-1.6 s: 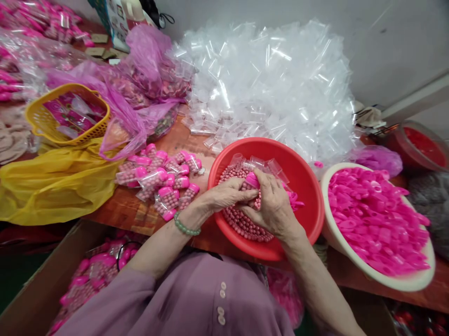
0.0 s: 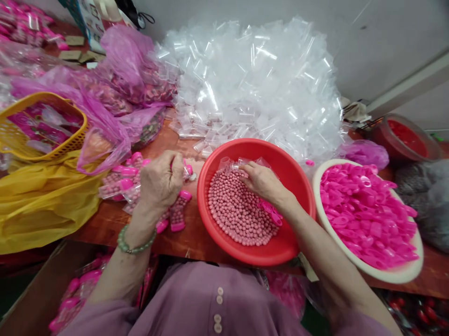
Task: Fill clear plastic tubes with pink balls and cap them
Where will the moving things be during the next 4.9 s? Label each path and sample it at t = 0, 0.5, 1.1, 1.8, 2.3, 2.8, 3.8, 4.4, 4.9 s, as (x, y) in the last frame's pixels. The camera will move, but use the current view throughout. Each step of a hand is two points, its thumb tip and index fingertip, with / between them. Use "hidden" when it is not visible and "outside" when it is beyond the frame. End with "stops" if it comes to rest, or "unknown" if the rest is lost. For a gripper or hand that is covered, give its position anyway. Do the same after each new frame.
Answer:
clear tube of pink balls: hidden (233, 168) (225, 184) (220, 185) (221, 203) (234, 194) (238, 193) (236, 184) (234, 181)
left hand: (181, 157)/(183, 167) (198, 171)/(197, 164) (210, 178)/(217, 169) (211, 178)/(218, 171) (211, 178)/(218, 171) (238, 208)/(244, 179) (246, 204)/(249, 195) (248, 192)/(249, 181) (246, 190)/(246, 181)
right hand: (241, 178)/(236, 170) (230, 173)/(230, 161) (228, 189)/(224, 186) (228, 205)/(222, 204) (223, 218)/(215, 206) (240, 204)/(229, 189) (242, 203)/(235, 193) (244, 199)/(236, 173) (250, 195)/(245, 172)

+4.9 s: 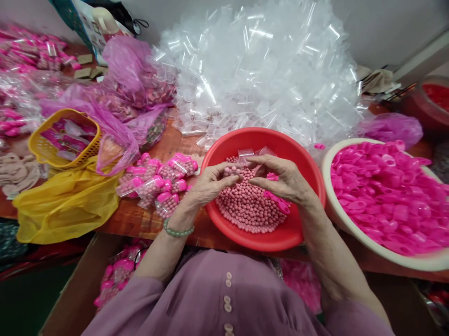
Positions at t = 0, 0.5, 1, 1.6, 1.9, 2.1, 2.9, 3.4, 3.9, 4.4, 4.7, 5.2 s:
clear tube of pink balls: (233, 172) (232, 175) (236, 177) (238, 179) (236, 178) (233, 176) (238, 174) (238, 179) (237, 179) (240, 178) (235, 172) (237, 170)
pink cap: hidden hidden (271, 177) (267, 167) (265, 167) (258, 172) (261, 169) (255, 163) (250, 165) (260, 160) (265, 175) hidden
left hand: (244, 179)/(245, 171) (246, 184)/(245, 181) (249, 184)/(245, 180) (251, 185)/(251, 179) (250, 183)/(255, 175) (247, 179)/(250, 176) (251, 186)/(257, 180) (249, 187)/(251, 186) (253, 188)/(249, 186) (253, 186)/(251, 184) (250, 174)/(245, 178) (245, 177)/(250, 172)
right hand: (248, 183)/(242, 162) (274, 182)/(272, 178) (278, 187)/(273, 177) (280, 156)/(284, 146) (275, 161)/(279, 152) (267, 168)/(267, 156) (263, 171)/(262, 157) (252, 168)/(254, 156) (248, 170)/(250, 158) (259, 163)/(259, 152) (250, 174)/(254, 174) (252, 207)/(255, 211)

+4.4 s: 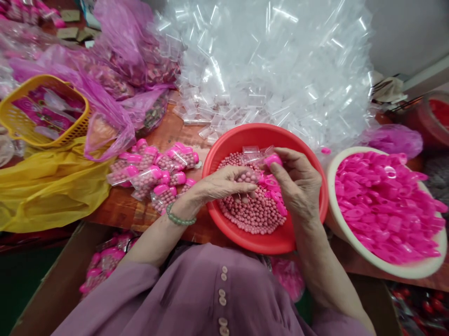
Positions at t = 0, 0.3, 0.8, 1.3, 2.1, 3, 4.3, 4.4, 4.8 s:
clear tube of pink balls: (248, 177) (244, 171) (245, 169) (245, 167) (243, 169) (243, 172) (238, 169) stops
pink cap: (272, 161) (276, 177) hidden hidden hidden hidden (247, 161) (246, 158) (242, 161)
left hand: (262, 187)/(258, 184) (261, 176)/(253, 178) (255, 177)/(258, 172) (253, 173)/(257, 171) (252, 179)/(264, 170) (255, 181)/(258, 179) (255, 174)/(249, 177) (253, 171)/(247, 178) (252, 171)/(246, 178)
right hand: (272, 164)/(272, 151) (260, 174)/(264, 175) (253, 207)/(255, 210) (252, 196)/(252, 200) (254, 166)/(245, 160) unknown

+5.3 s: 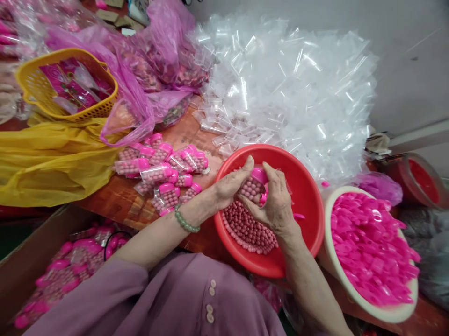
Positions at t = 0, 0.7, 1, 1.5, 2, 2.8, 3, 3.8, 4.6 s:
clear tube of pink balls: (252, 188) (252, 194) (228, 183) (195, 168) hidden hidden hidden hidden hidden
clear tube of pink balls: hidden hidden hidden (248, 190) (238, 187) (233, 193) (236, 194) (254, 194) (261, 192)
left hand: (257, 159)/(268, 182) (254, 169)/(257, 182) unknown
right hand: (243, 194)/(263, 164) (243, 198)/(254, 175) (245, 199)/(248, 174) (251, 194)/(251, 189) (239, 193)/(239, 192) (239, 199)/(235, 202) (234, 208)/(228, 209) (251, 211)/(249, 202) (259, 210)/(260, 186)

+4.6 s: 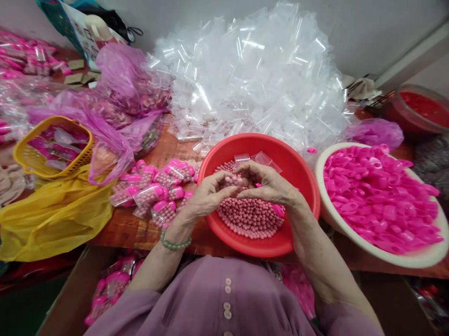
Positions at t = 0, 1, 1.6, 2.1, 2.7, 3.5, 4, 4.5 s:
clear tube of pink balls: (235, 180) (232, 178) (230, 176) (225, 174) (224, 173) (231, 178) (234, 179) (230, 177)
pink cap: hidden (254, 181) (249, 176) (246, 167) (237, 177) (240, 164) (241, 168) (243, 169)
left hand: (240, 187)/(240, 182) (238, 189)/(240, 173) (242, 187)/(237, 172) (244, 184)/(231, 164) (239, 180)/(228, 164) (234, 185)/(243, 172) (237, 182)/(245, 170) (237, 179)/(243, 166)
right hand: (235, 197)/(233, 176) (260, 189)/(256, 186) (245, 186)/(243, 164) (241, 167)/(250, 153) (235, 184)/(227, 165) (236, 166)/(234, 159) (239, 170)/(236, 162) (243, 171)/(240, 163)

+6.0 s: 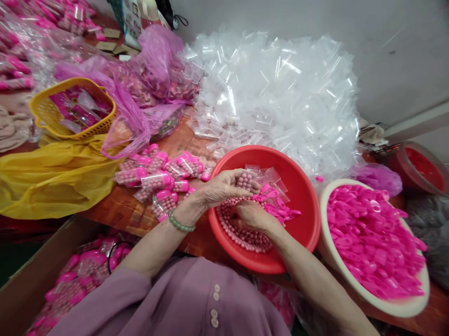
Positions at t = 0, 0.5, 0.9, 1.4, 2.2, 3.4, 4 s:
pink cap: hidden hidden hidden hidden (271, 184) (245, 173) (246, 175)
left hand: (254, 196)/(259, 180) (253, 194)/(257, 183) (248, 175)/(256, 188) (242, 156)/(255, 186) (244, 155)/(252, 184) (244, 160)/(252, 177) (245, 165)/(254, 177)
right hand: (236, 220)/(233, 221) (261, 173)/(261, 175) (255, 178)/(255, 186) (254, 183)/(248, 177) (274, 167)/(261, 173) (234, 189)/(243, 161) (235, 191)/(243, 165)

